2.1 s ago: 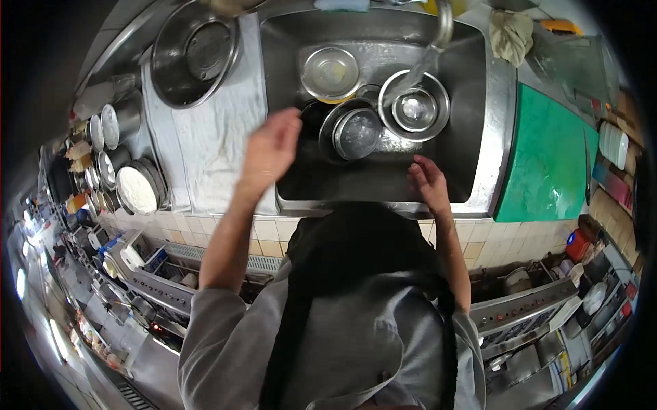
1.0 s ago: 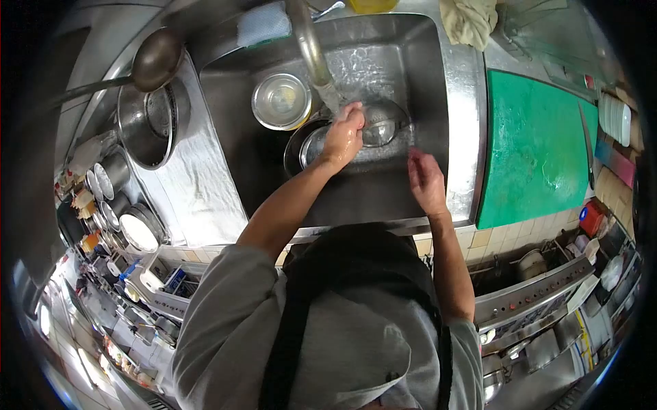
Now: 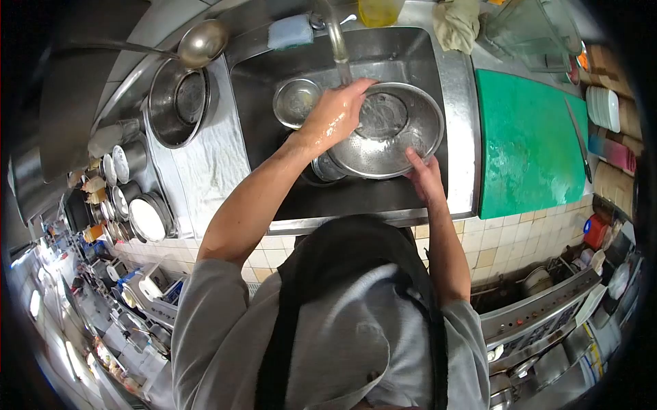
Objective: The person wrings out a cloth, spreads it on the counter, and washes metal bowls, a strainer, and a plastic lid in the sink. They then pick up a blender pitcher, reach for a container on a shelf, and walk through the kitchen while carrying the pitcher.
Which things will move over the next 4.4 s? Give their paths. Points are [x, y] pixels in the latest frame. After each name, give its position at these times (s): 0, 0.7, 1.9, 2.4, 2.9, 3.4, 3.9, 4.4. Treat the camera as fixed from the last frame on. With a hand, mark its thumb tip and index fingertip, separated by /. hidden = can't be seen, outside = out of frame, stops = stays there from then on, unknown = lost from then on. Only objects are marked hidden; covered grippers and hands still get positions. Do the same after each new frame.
perforated steel colander: [386, 130] [398, 150] [458, 165] [450, 170] [401, 150] [326, 163] [172, 116] [176, 104]
large steel mixing bowl: [313, 167] [319, 154] [364, 112] [321, 148] [302, 161] [328, 156] [171, 112] [178, 102]
left hand: [363, 99]/[373, 81] [299, 130]/[296, 124] [337, 111]/[356, 87] [284, 173]/[298, 151] [246, 201]/[234, 171] [268, 187]/[270, 171] [140, 153]/[147, 144] [301, 166]/[296, 155]
right hand: [409, 150]/[412, 144] [424, 172]/[428, 170] [474, 195]/[485, 189] [474, 206]/[489, 191] [399, 184]/[403, 169] [359, 190]/[354, 173] [361, 176]/[358, 167] [392, 167]/[389, 165]

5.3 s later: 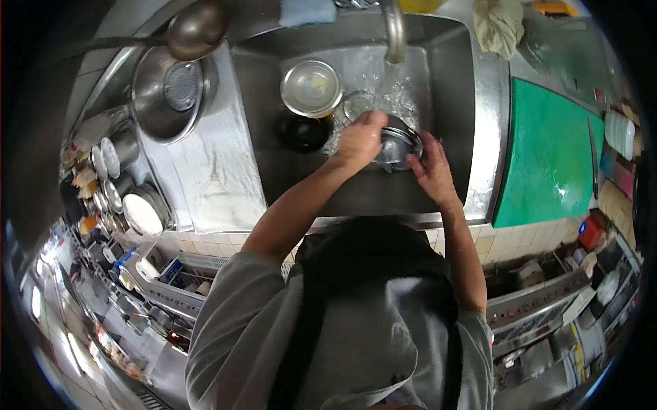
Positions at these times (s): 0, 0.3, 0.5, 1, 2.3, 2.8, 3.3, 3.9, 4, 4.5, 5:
medium steel bowl: [393, 143] [390, 125] [384, 126] [397, 149] [164, 84] [168, 88] stops
small steel dish: [395, 155] [395, 155] [395, 155] [395, 155] [395, 155] [395, 155] [404, 146] [394, 130] [396, 120] [378, 124] [408, 162]
shallow steel bowl: [311, 88] [311, 88] [311, 88] [311, 88] [311, 88] [311, 88] [311, 88] [311, 88] [311, 88] [313, 88] [376, 103]
left hand: [374, 133]/[379, 122] [383, 107]/[390, 96] [376, 107]/[390, 95] [368, 170]/[371, 123] [136, 124]/[126, 118] [141, 112]/[130, 99] [391, 84]/[392, 79] [394, 117]/[396, 106] [393, 115]/[396, 103] [303, 101]/[289, 99] [384, 97]/[392, 88]
right hand: [411, 158]/[424, 136] [409, 147]/[428, 121] [410, 146]/[418, 130] [425, 170]/[432, 142] [393, 198]/[397, 177] [411, 166]/[420, 150] [413, 147]/[428, 130] [399, 133]/[397, 122] [391, 128]/[389, 118] [390, 127]/[384, 113] [423, 171]/[421, 155]

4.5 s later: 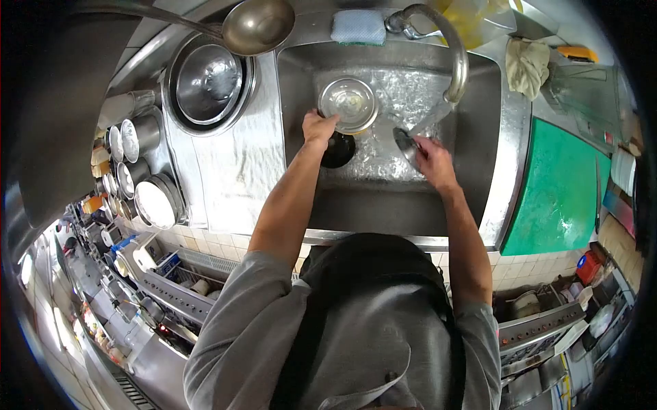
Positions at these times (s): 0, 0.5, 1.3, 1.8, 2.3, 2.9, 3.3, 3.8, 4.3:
small steel dish: [409, 149] [432, 187] [402, 178] [305, 165] hidden hidden hidden hidden hidden
shallow steel bowl: [348, 105] [410, 128] [405, 168] [316, 152] [206, 82] stops
yellow plastic lid: [347, 115] [347, 115] [347, 115] [347, 115] [347, 115] [350, 108] [393, 138] [345, 100] [328, 82]
left hand: [338, 116]/[323, 112] [422, 125]/[430, 117] [388, 167]/[389, 152] [282, 187]/[288, 178] [180, 129]/[150, 121] [345, 113]/[339, 115] [396, 126]/[392, 121] [326, 98]/[323, 89] [332, 140]/[329, 126]
right hand: [420, 153]/[416, 138] [445, 197]/[445, 182] [416, 180]/[424, 160] [417, 147]/[413, 129] [418, 120]/[415, 104] [404, 128]/[399, 122] [392, 96]/[384, 93] [427, 65]/[414, 38] [443, 68]/[432, 34]

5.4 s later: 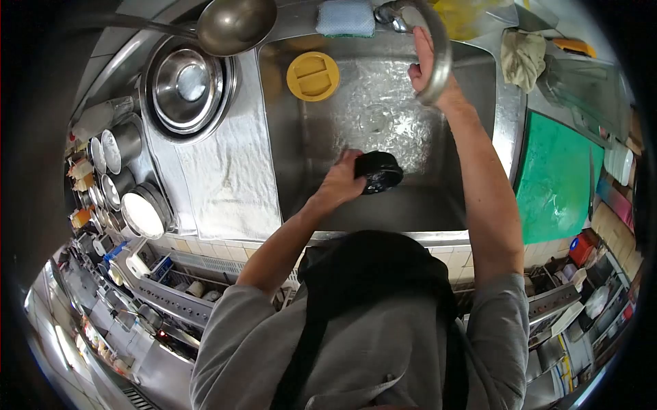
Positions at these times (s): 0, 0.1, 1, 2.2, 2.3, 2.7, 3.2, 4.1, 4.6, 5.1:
round black blender lid: [378, 172] [364, 174] [419, 190] [436, 187] [436, 187] [438, 185] [435, 183] [409, 214] [382, 191] [467, 181]
metal drain strainer: [376, 120] [376, 120] [376, 120] [376, 120] [376, 120] [380, 122] [373, 172] [380, 169] stops
left hand: [360, 179]/[358, 154] [346, 187]/[344, 160] [355, 187]/[356, 173] [373, 144]/[372, 128] [375, 135]/[374, 130] [377, 136]/[375, 132] [365, 166]/[361, 165] [369, 196]/[408, 194] [337, 210]/[354, 179] [460, 189]/[460, 143]
right hand: [416, 66]/[417, 29] [412, 71]/[421, 36] [422, 205]/[423, 192] [437, 201]/[437, 193] [436, 200]/[437, 193] [439, 200]/[440, 191] [435, 198]/[436, 190] [403, 256]/[396, 239] [610, 192]/[618, 182] [480, 191]/[467, 164]

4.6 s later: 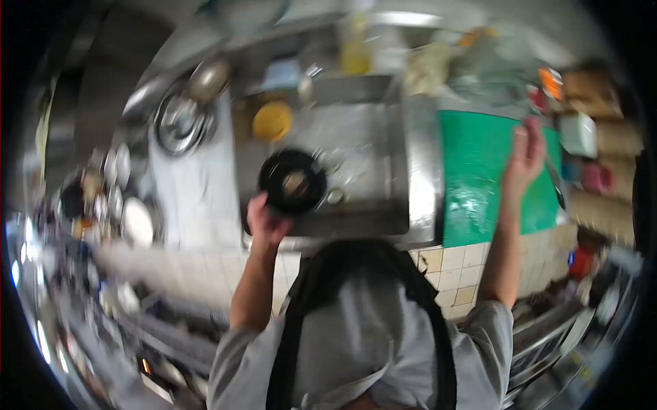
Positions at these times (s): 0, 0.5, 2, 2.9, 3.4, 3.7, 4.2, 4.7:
round black blender lid: [293, 182] [354, 164] [319, 130] [300, 180] [284, 184] [287, 188] [300, 212] [267, 219]
clear blender pitcher: [493, 70] [493, 70] [493, 70] [493, 70] [493, 70] [493, 70] [493, 70] [499, 55]
left hand: [258, 193]/[278, 179] [330, 159]/[341, 136] [331, 160]/[331, 134] [303, 199]/[304, 186] [262, 191]/[278, 183] [255, 194]/[275, 183] [316, 226]/[310, 215] [291, 241]/[281, 231]
right hand: [521, 131]/[531, 119] [373, 173]/[370, 160] [337, 139]/[342, 131] [341, 93]/[331, 69] [349, 109]/[343, 87] [499, 107]/[500, 98] [513, 88]/[513, 83] [517, 71]/[520, 60]

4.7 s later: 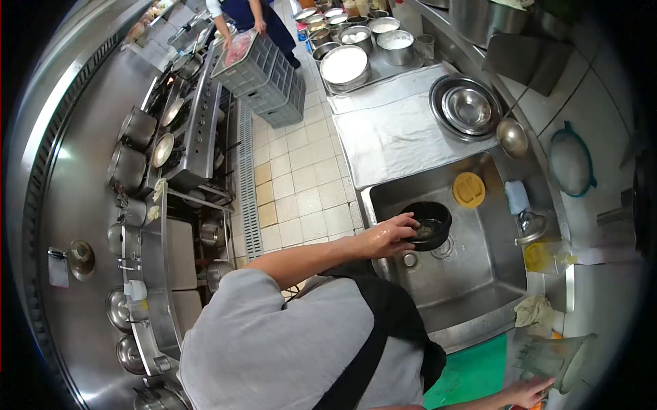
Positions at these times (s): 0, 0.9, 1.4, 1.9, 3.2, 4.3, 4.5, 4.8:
round black blender lid: [425, 225] [486, 196] [461, 179] [476, 208] [311, 125] [275, 45] [257, 31] [228, 27]
clear blender pitcher: [554, 361] [452, 265] [450, 239] [456, 237] [326, 161] [289, 70] [269, 54] [240, 43]
left hand: [410, 251]/[416, 240] [445, 217]/[459, 210] [430, 209]/[442, 200] [352, 142]/[343, 112] [228, 147]/[232, 130] [274, 84]/[275, 57] [260, 63]/[259, 44] [231, 49]/[232, 40]
right hand: [549, 376]/[556, 375] [457, 265]/[451, 276] [455, 242]/[453, 253] [457, 257]/[454, 270] [294, 178]/[300, 194] [281, 62]/[292, 65] [262, 44]/[270, 45] [234, 32]/[239, 27]

